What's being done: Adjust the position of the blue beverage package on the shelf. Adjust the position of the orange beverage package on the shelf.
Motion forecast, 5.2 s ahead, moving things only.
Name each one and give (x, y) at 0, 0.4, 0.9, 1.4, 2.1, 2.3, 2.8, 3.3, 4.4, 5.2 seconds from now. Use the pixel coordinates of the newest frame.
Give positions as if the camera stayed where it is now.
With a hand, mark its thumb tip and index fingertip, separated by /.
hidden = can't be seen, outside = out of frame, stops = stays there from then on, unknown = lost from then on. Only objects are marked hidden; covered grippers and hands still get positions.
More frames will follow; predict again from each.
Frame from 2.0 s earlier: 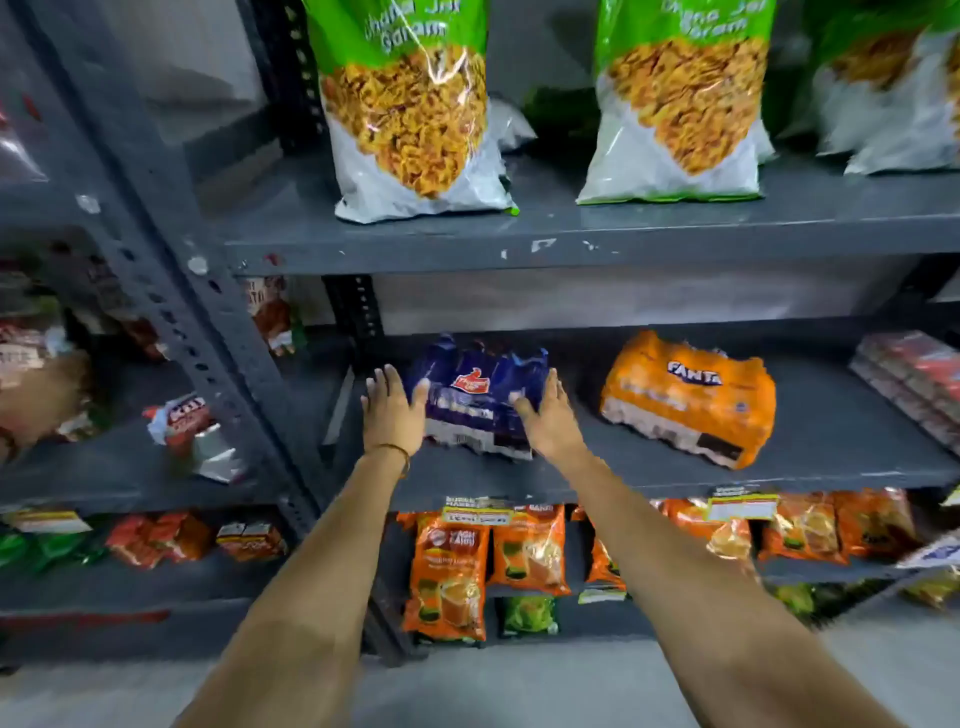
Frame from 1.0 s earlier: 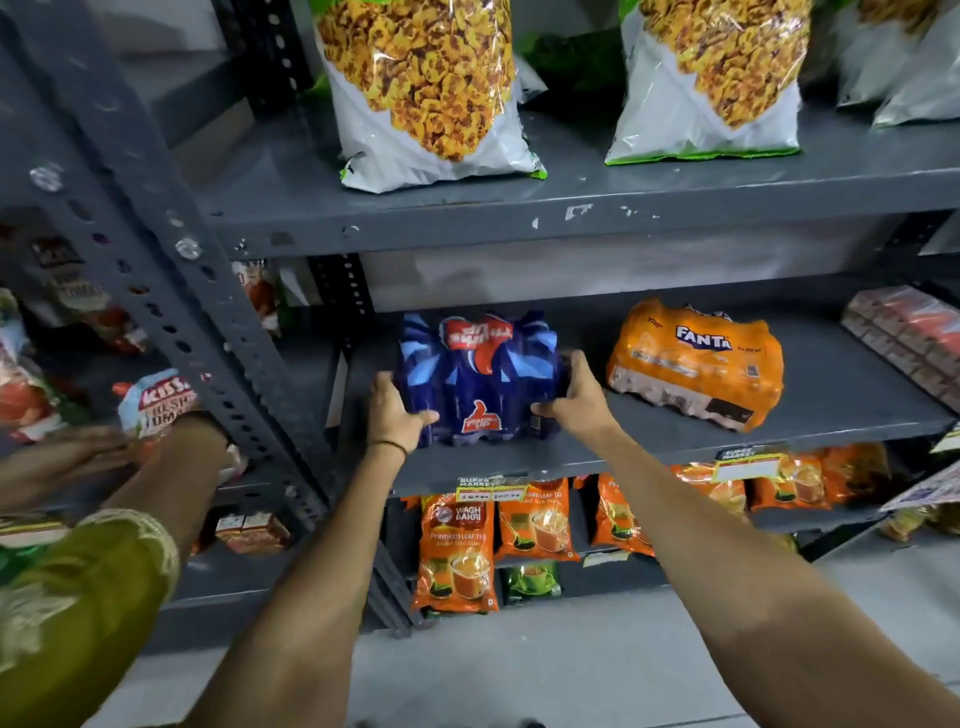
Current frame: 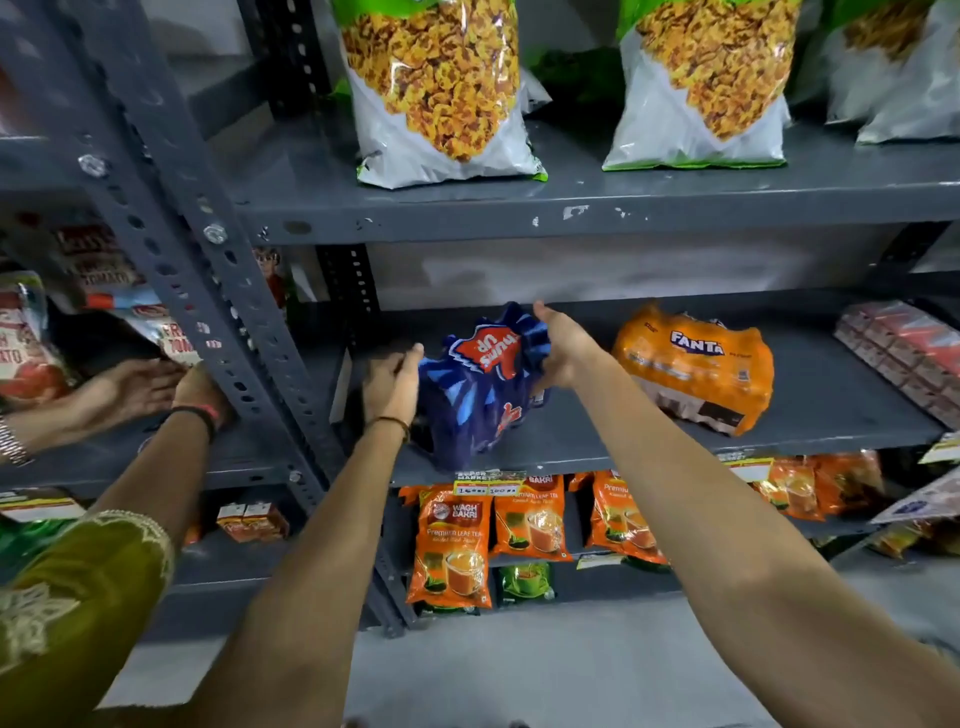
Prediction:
blue Thums Up bottle pack: (480, 384) (469, 388) (472, 393) (475, 381) (462, 399) stops
orange Fanta bottle pack: (694, 368) (694, 368) (694, 368) (694, 368) (694, 368) (694, 368) (690, 366) (668, 371) (709, 355) (705, 355)
left hand: (415, 342)/(419, 363) (412, 369)/(437, 384) (441, 318)/(437, 302) (413, 352)/(404, 330) (395, 369)/(384, 353) (401, 365)/(392, 336) (638, 310)/(612, 313) (649, 328)/(613, 331) (674, 283)/(647, 293) (658, 311)/(654, 310)
right hand: (528, 302)/(523, 332) (468, 294)/(469, 318) (499, 385)/(501, 373) (526, 328)/(527, 320) (515, 341)/(512, 328) (538, 331)/(557, 322) (768, 334)/(773, 351) (733, 355)/(738, 361) (800, 330)/(807, 344) (718, 256)/(714, 277)

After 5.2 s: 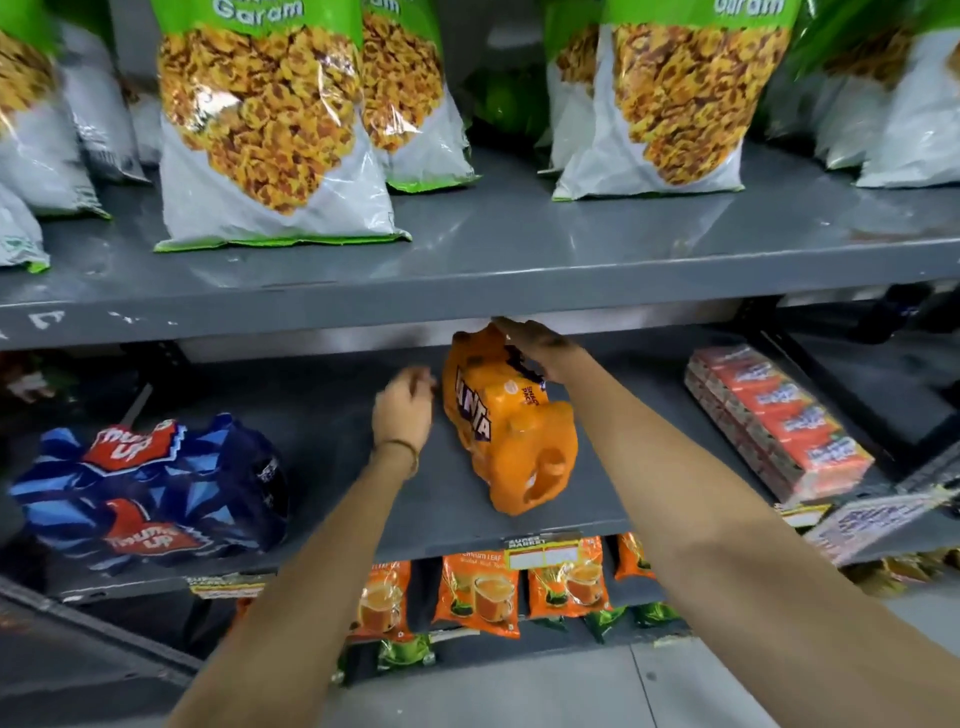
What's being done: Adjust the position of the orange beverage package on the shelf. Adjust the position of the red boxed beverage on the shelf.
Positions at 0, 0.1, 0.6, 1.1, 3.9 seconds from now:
orange Fanta bottle pack: (507, 417) (510, 419) (506, 414) (505, 419) (503, 451)
red Maaza juice carton pack: (775, 420) (775, 420) (775, 420) (775, 420) (783, 376)
left hand: (421, 379)/(429, 373) (442, 344)/(437, 318) (461, 362)/(448, 354) (458, 377)/(452, 355) (731, 301)/(721, 325)
right hand: (485, 313)/(511, 330) (477, 358)/(518, 355) (560, 380)/(578, 364) (563, 381)/(561, 358) (912, 369)/(860, 391)

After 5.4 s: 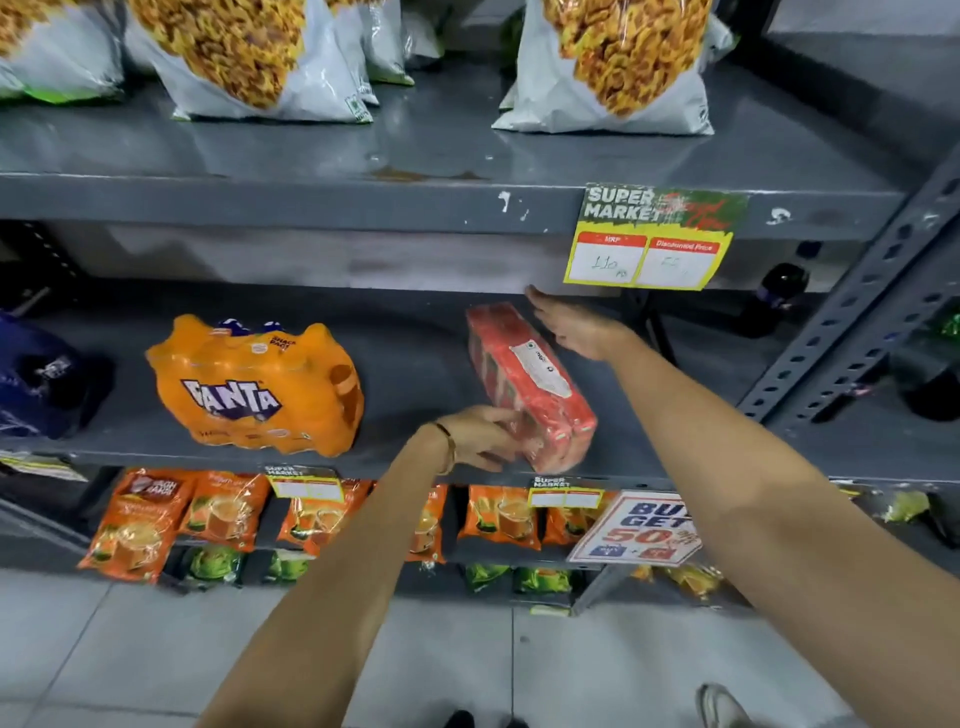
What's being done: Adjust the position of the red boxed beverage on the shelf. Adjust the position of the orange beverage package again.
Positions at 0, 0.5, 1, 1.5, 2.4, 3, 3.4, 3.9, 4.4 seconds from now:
red Maaza juice carton pack: (528, 384) (528, 386) (529, 389) (527, 415) (539, 415) (563, 416) (567, 418) (609, 417) (609, 417)
left hand: (529, 442)/(532, 424) (504, 337)/(488, 313) (502, 366)/(479, 336) (501, 401)/(466, 377) (449, 397)/(483, 408) (483, 400)/(512, 416) (490, 401)/(512, 420) (327, 327)/(321, 309) (101, 336)/(143, 348)
right hand: (524, 290)/(525, 304) (547, 433)/(550, 388) (591, 406)/(570, 347) (598, 431)/(570, 369) (643, 406)/(628, 416) (669, 407)/(649, 415) (674, 406)/(673, 409) (464, 368)/(499, 351) (267, 352)/(325, 357)

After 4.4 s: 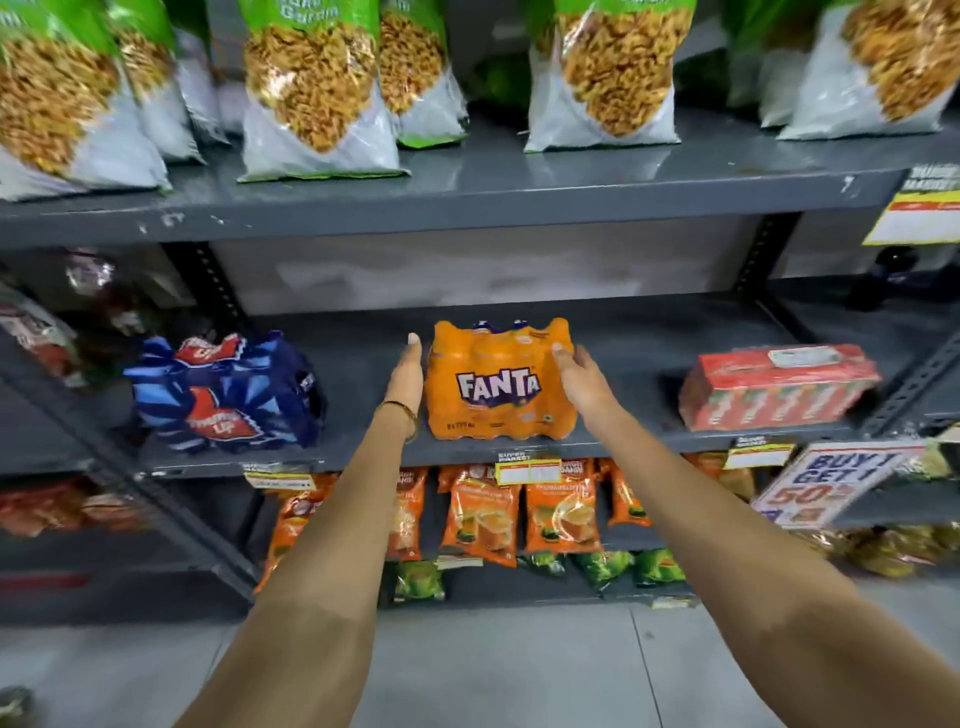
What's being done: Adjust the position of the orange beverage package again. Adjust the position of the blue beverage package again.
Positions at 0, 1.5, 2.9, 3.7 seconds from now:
blue Thums Up bottle pack: (225, 393) (225, 393) (310, 391) (338, 392)
orange Fanta bottle pack: (499, 380) (533, 382) (448, 386) (448, 386)
left hand: (415, 335)/(414, 351) (469, 336)/(470, 353) (145, 361)/(152, 359) (174, 361)/(184, 356)
right hand: (553, 337)/(570, 345) (590, 338)/(597, 352) (239, 353)/(289, 351) (295, 357)/(312, 357)

